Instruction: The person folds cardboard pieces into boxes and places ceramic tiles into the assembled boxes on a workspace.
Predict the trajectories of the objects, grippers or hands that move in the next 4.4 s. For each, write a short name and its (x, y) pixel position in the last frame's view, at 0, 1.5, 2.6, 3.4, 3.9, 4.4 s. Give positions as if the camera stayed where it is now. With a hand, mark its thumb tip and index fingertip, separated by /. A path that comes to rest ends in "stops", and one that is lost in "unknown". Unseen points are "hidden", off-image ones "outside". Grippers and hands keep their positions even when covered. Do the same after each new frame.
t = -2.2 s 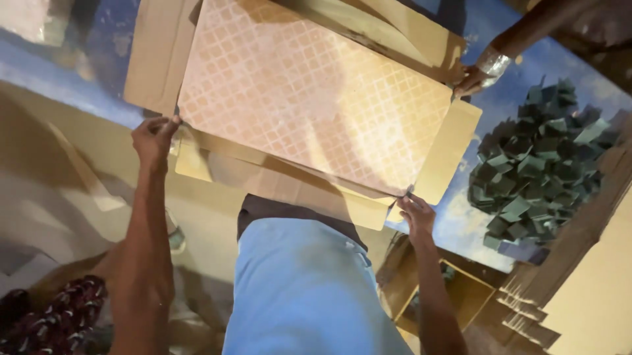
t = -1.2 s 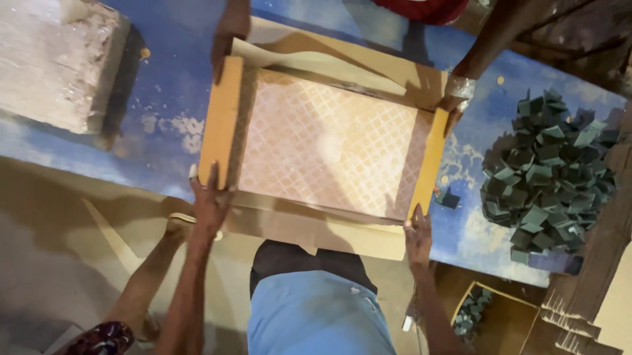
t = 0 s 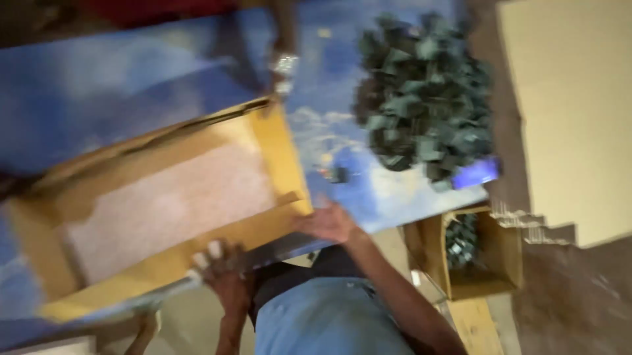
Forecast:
cardboard box blank with yellow flaps: (578, 118) outside (161, 187) (170, 159) stops
dark green corner protector: hidden hidden hidden hidden (374, 199) (391, 227)
left hand: (247, 263)/(224, 244) (337, 236)/(329, 217) (213, 246)/(211, 249) (269, 271)/(268, 267) (367, 286)/(360, 271) (354, 325)/(347, 308)
right hand: (344, 189)/(316, 202) outside (278, 250)/(269, 237) (355, 166)/(362, 156) (371, 204)/(374, 195) (384, 228)/(388, 225)

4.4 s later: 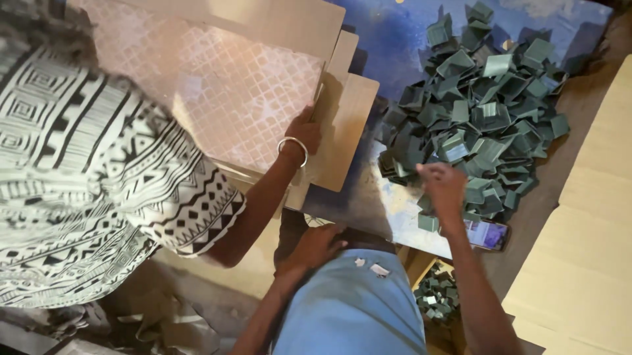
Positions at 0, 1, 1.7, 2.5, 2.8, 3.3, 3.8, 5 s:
cardboard box blank with yellow flaps: (232, 89) (232, 89) (232, 89) (232, 89) (232, 89) (232, 89) (232, 89) (268, 63)
dark green corner protector: (423, 171) (357, 188) (360, 140) (244, 109) (153, 84) (94, 46) (114, 73) hidden
dark green corner protector: hidden (368, 195) (372, 140) (263, 108) (264, 139) (235, 156) (329, 125) hidden
left hand: (345, 244)/(344, 229) (365, 166)/(370, 179) (358, 128)/(357, 145) (238, 97)/(250, 114) (139, 78)/(151, 83) (98, 42)/(104, 58) (103, 52)/(113, 64) (99, 65)/(111, 74)
right hand: (417, 168)/(420, 170) (372, 196)/(373, 192) (375, 143)/(369, 137) (269, 109)/(274, 107) (269, 112)/(269, 129) (242, 158)/(239, 147) (328, 122)/(325, 131) (336, 117)/(327, 132)

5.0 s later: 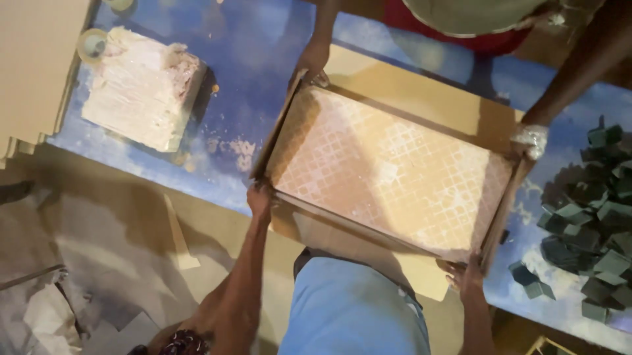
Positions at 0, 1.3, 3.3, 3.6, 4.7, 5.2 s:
cardboard box blank with yellow flaps: (390, 173) (397, 177) (514, 36) hidden hidden hidden
dark green corner protector: hidden hidden hidden hidden (570, 268) (591, 271)
dark green corner protector: hidden hidden hidden hidden (586, 286) (605, 333)
left hand: (266, 180)/(270, 184) (280, 178)/(282, 188) (551, 290)/(552, 266) (590, 270)/(557, 213) (389, 254)/(376, 253) (585, 283)/(596, 281)
right hand: (477, 253)/(458, 261) (479, 267)/(468, 267) unknown

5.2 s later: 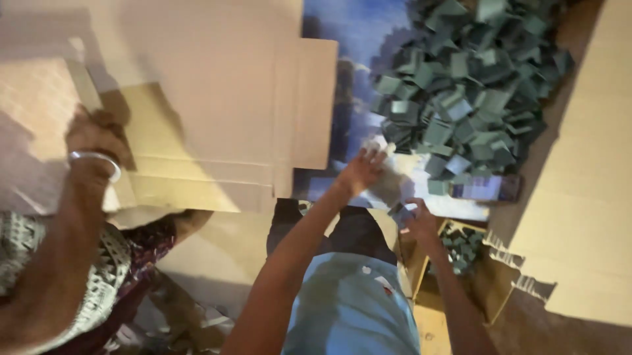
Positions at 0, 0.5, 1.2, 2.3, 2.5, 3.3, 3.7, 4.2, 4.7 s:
stack of ceramic tiles: (39, 133) (39, 133) (39, 133) (39, 133) (39, 133) (96, 68) (63, 85) (80, 100) (80, 100)
dark green corner protector: (375, 163) (337, 235) (290, 254) (213, 194) (131, 142) (59, 31) (25, 45) outside outside
dark green corner protector: (401, 213) (395, 242) (378, 228) (295, 144) (240, 114) (180, 25) (150, 27) (233, 166) (247, 170)
left hand: (368, 177)/(379, 171) (329, 236)/(336, 226) (288, 263)/(291, 249) (211, 197)/(213, 190) (114, 142)/(116, 140) (40, 24)/(39, 27) (10, 47)/(8, 39) outside outside
right hand: (403, 217)/(407, 203) (396, 241)/(395, 237) (380, 225)/(376, 221) (291, 146)/(294, 145) (234, 113)/(240, 112) (181, 25)/(189, 22) (148, 23)/(155, 22) (231, 166)/(241, 160) (247, 149)/(252, 162)

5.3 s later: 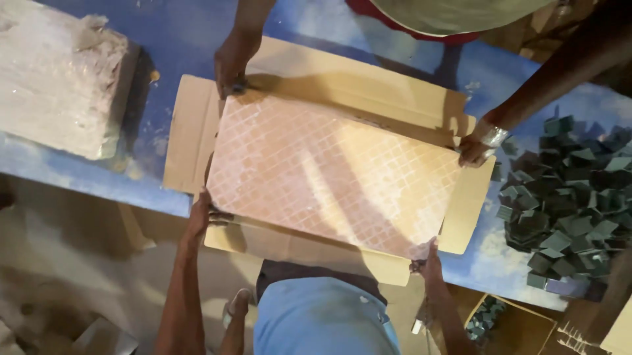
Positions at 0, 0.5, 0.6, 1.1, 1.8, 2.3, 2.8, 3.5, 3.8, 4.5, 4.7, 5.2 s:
cardboard box blank with yellow flaps: (334, 166) (334, 166) (334, 166) (334, 166) (334, 166) (334, 166) (341, 151) (333, 160) (336, 154) (346, 168) (353, 183) (334, 173)
stack of ceramic tiles: (334, 176) (334, 176) (334, 176) (334, 176) (334, 176) (334, 176) (334, 176) (334, 176) (334, 176) (349, 167) (356, 183) (333, 172)
dark green corner protector: (209, 205) (220, 218) (221, 211) (229, 175) (225, 181) (230, 186) (228, 187) hidden hidden hidden hidden hidden
dark green corner protector: (420, 262) (429, 252) (433, 252) (444, 231) (440, 227) (444, 234) (447, 238) hidden hidden hidden hidden hidden
left hand: (202, 189)/(215, 206) (211, 202)/(221, 212) (226, 196)/(226, 191) (229, 171)/(217, 174) (221, 180)/(222, 180) (228, 184)/(231, 188) (225, 187)/(210, 189) (244, 201)/(228, 177) (223, 186)/(206, 199) (216, 199)/(218, 196) (330, 245)/(315, 218) (336, 237)/(330, 212)
right hand: (437, 240)/(416, 252) (443, 229)/(429, 242) (449, 233)/(436, 240) (460, 209)/(443, 220) (437, 238)/(435, 232) (443, 236)/(441, 232) (446, 243)/(444, 239) (428, 233)/(432, 224) (434, 223)/(423, 224) (446, 237)/(425, 233) (446, 239)/(424, 227) (604, 278)/outside

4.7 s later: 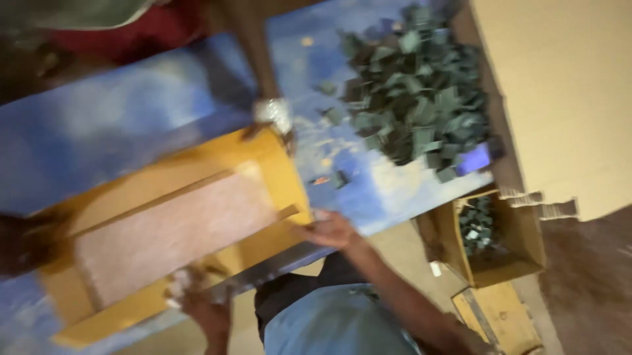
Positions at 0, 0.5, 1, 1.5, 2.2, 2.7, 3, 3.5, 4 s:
cardboard box blank with yellow flaps: (176, 237) (173, 227) (130, 79) hidden hidden hidden hidden hidden hidden
cardboard box blank: (563, 99) (578, 84) (617, 89) (203, 185) (126, 252) (180, 195) stops
stack of ceramic tiles: (176, 237) (168, 228) (116, 69) hidden hidden hidden hidden hidden hidden
dark green corner protector: hidden hidden hidden hidden hidden hidden hidden (339, 223) (346, 295)
dark green corner protector: hidden hidden hidden hidden hidden hidden hidden (363, 134) (337, 138)
left hand: (224, 285)/(192, 273) (236, 267)/(212, 253) (336, 201)/(323, 176) (244, 235)/(248, 219) (207, 292)/(204, 292) (245, 303)/(240, 301) (309, 264)/(303, 260) (345, 230)/(336, 218) (346, 292)/(346, 290)
right hand: (322, 214)/(303, 212) (485, 152)/(525, 134) (579, 144)/(573, 147) (306, 276)/(287, 256) (310, 275)/(307, 264) (367, 182)/(367, 172) (341, 145)/(342, 134) (358, 143)/(358, 133) (337, 141)/(336, 138)

